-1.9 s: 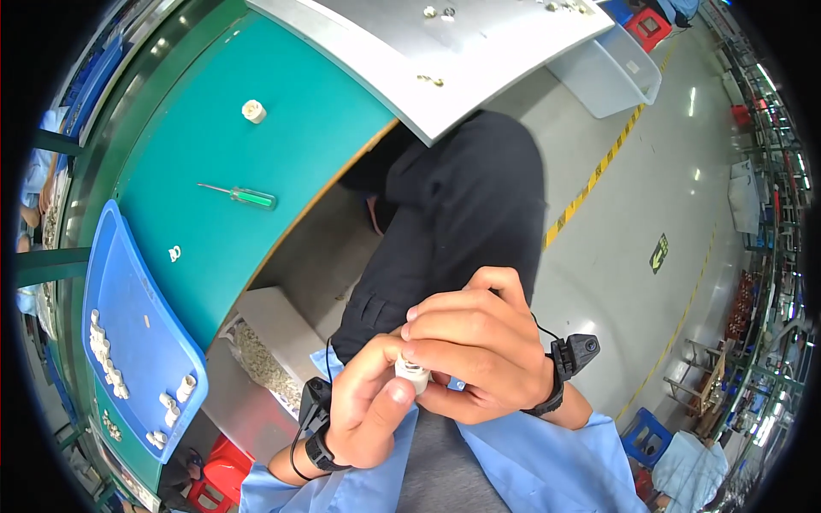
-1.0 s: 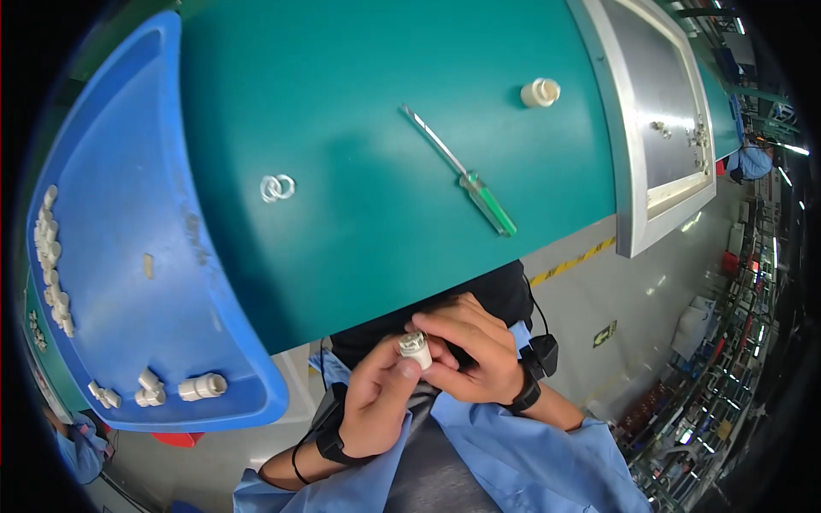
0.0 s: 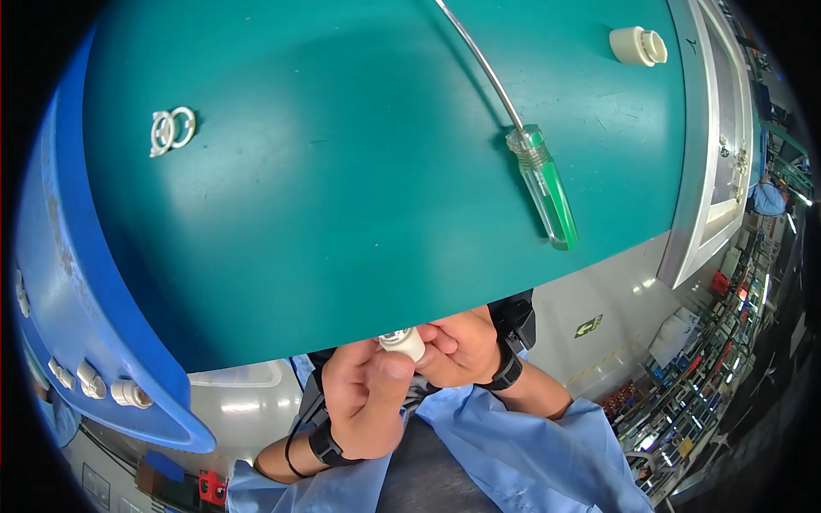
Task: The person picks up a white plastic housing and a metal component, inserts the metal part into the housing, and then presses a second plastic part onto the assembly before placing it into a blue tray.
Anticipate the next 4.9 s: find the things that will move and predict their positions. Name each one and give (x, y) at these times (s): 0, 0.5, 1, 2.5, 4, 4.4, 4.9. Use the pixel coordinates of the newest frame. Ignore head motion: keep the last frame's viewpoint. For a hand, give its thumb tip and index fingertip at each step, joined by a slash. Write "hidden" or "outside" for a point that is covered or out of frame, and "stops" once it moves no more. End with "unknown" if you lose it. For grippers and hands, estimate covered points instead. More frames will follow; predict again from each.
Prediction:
white plastic housing: hidden hidden hidden hidden hidden (625, 434) (645, 417)
small metal component: hidden hidden hidden hidden (742, 235) (726, 429) (703, 437)
right hand: (392, 344)/(388, 297) (389, 358)/(374, 311) (385, 359)/(378, 317) (724, 192)/(737, 175) (745, 235)/(751, 216) (728, 423)/(745, 404) (680, 446)/(726, 429)

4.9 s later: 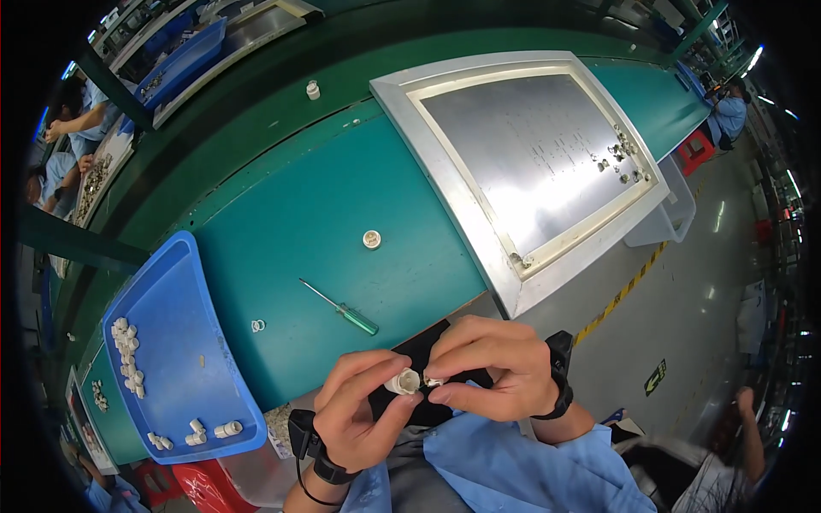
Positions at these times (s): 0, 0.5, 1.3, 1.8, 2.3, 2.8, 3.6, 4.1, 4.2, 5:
white plastic housing: (404, 381) (407, 385) (407, 396) (400, 399) (394, 401) (399, 410) (408, 416) (413, 418) (412, 417) (407, 415)
small metal component: (434, 381) (425, 384) (421, 376) (435, 367) (422, 388) (411, 407) stops
left hand: (415, 396)/(401, 362) (420, 403)/(410, 364) (420, 407)/(410, 372) (434, 389)/(416, 358) (401, 404)/(386, 375) (419, 418)/(396, 396) (430, 420)/(407, 400) stops
right hand: (436, 394)/(432, 369) (427, 395)/(418, 375) (429, 387)/(424, 367) (438, 368)/(424, 354) (396, 387)/(381, 369) (416, 404)/(405, 391) (418, 410)/(407, 399) (422, 411)/(411, 397) stops

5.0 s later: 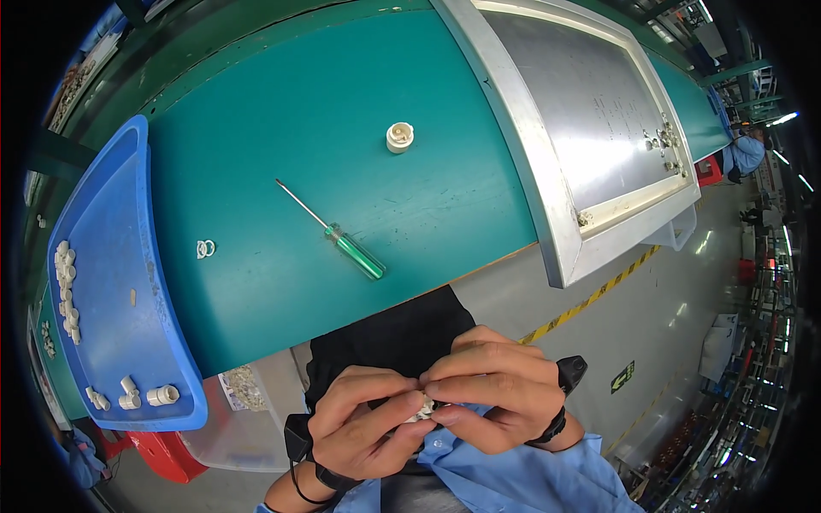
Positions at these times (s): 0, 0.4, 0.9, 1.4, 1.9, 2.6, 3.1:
white plastic housing: (418, 409) (418, 402) (433, 405) (420, 391) (374, 378) (364, 378) (347, 349)
small metal component: (427, 405) (434, 398) (448, 404) (434, 387) (375, 365) (359, 367) (342, 341)
left hand: (437, 415)/(423, 391) (441, 410)/(420, 383) (445, 416)/(431, 389) (433, 404)/(414, 377) (390, 391)/(357, 367) (352, 379)/(392, 379) (338, 356)/(374, 358)
right hand: (436, 400)/(436, 380) (439, 400)/(442, 376) (450, 409)/(454, 386) (441, 389)/(436, 369) (381, 379)/(378, 349) (364, 377)/(362, 351) (353, 360)/(356, 329)

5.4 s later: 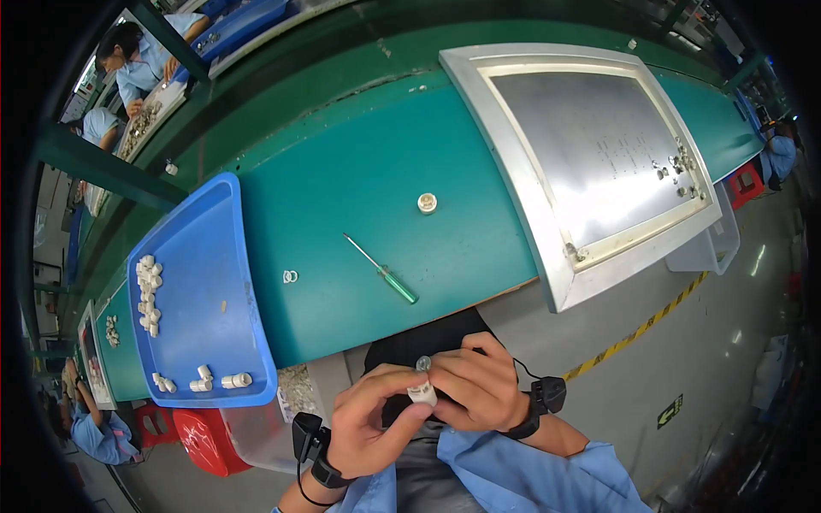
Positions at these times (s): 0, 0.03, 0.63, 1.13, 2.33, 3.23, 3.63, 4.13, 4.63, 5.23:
white plastic housing: (422, 394) (426, 395) (328, 91) (337, 60) stops
small metal component: (422, 376) (426, 376) (324, 84) hidden hidden hidden hidden hidden hidden hidden
white plastic housing: hidden hidden hidden hidden hidden (320, 348) (411, 376) (397, 392) (409, 389) (423, 385)
small metal component: hidden hidden hidden hidden hidden (483, 347) (436, 375) (419, 381) (436, 394) (445, 391)
left hand: (418, 402)/(412, 375) (428, 408)/(424, 377) (330, 103)/(321, 83) (305, 105)/(295, 89) (186, 270)/(186, 266) (318, 357)/(321, 338) (443, 378)/(441, 353) (429, 390)/(419, 376) (437, 400)/(428, 387) (419, 390)/(419, 371)
right hand: (421, 393)/(424, 365) (425, 394)/(429, 366) (624, 228)/(633, 205) (577, 247)/(574, 218) (585, 229)/(581, 225) (491, 350)/(488, 326) (448, 379)/(448, 361) (430, 393)/(427, 365) (436, 405)/(427, 376) (442, 393)/(442, 377)

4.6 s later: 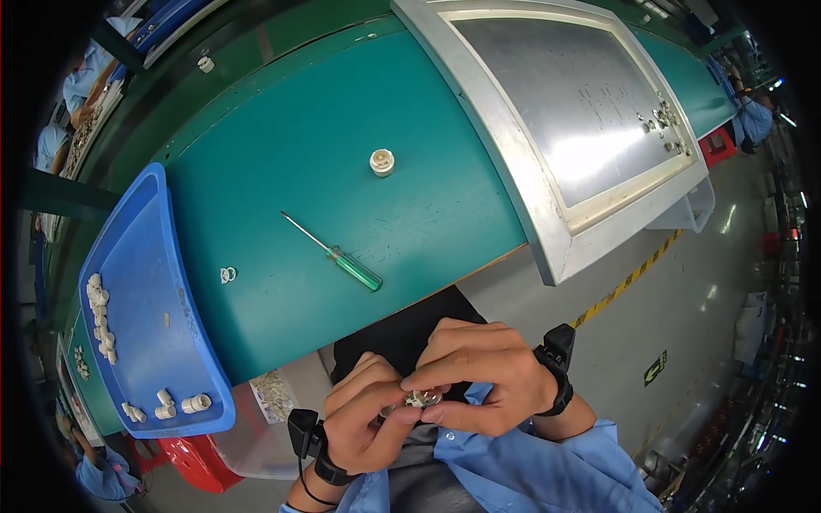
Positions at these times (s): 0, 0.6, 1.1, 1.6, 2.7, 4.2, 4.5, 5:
white plastic housing: (387, 396) (404, 389) (426, 404) (430, 390) (400, 390) (366, 344) (363, 346) (359, 347)
small metal component: (422, 399) (432, 396) (447, 404) (439, 388) (401, 383) (364, 340) (362, 345) (358, 345)
left hand: (424, 404)/(411, 390) (400, 394)/(397, 371) (408, 401)/(425, 382) (411, 380)/(430, 369) (411, 392)/(420, 388) (371, 347)/(381, 337) (374, 353)/(374, 347) (370, 352)/(372, 352)
right hand: (423, 412)/(407, 381) (429, 397)/(427, 380) (440, 408)/(438, 394) (438, 403)/(438, 378) (401, 392)/(401, 368) (379, 357)/(371, 331) (377, 355)/(371, 335) (372, 359)/(366, 340)

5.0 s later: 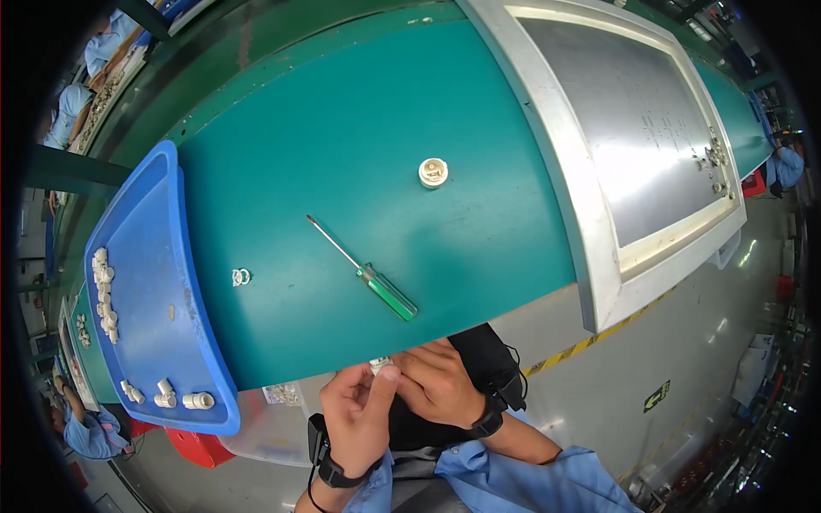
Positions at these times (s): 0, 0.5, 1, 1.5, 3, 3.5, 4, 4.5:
white plastic housing: (381, 367) (352, 460) (290, 16) outside stops
small metal component: (378, 360) (359, 418) (295, 17) hidden hidden hidden hidden hidden
white plastic housing: hidden hidden hidden hidden (299, 421) (380, 401) (376, 407) (390, 418)
small metal component: hidden hidden hidden hidden (596, 300) (423, 391) (427, 392) (436, 400)
left hand: (391, 372)/(393, 370) (363, 444)/(361, 424) (298, 25)/(290, 26) (96, 209)/(94, 199) (298, 425)/(298, 406) (436, 404)/(423, 376) (432, 413)/(412, 377) (435, 397)/(425, 378)
right hand: (391, 375)/(387, 355) (484, 421)/(479, 403) (697, 193)/(711, 173) (709, 188)/(707, 172) (605, 317)/(598, 283) (460, 399)/(455, 382) (445, 392)/(440, 375) (454, 415)/(457, 389)

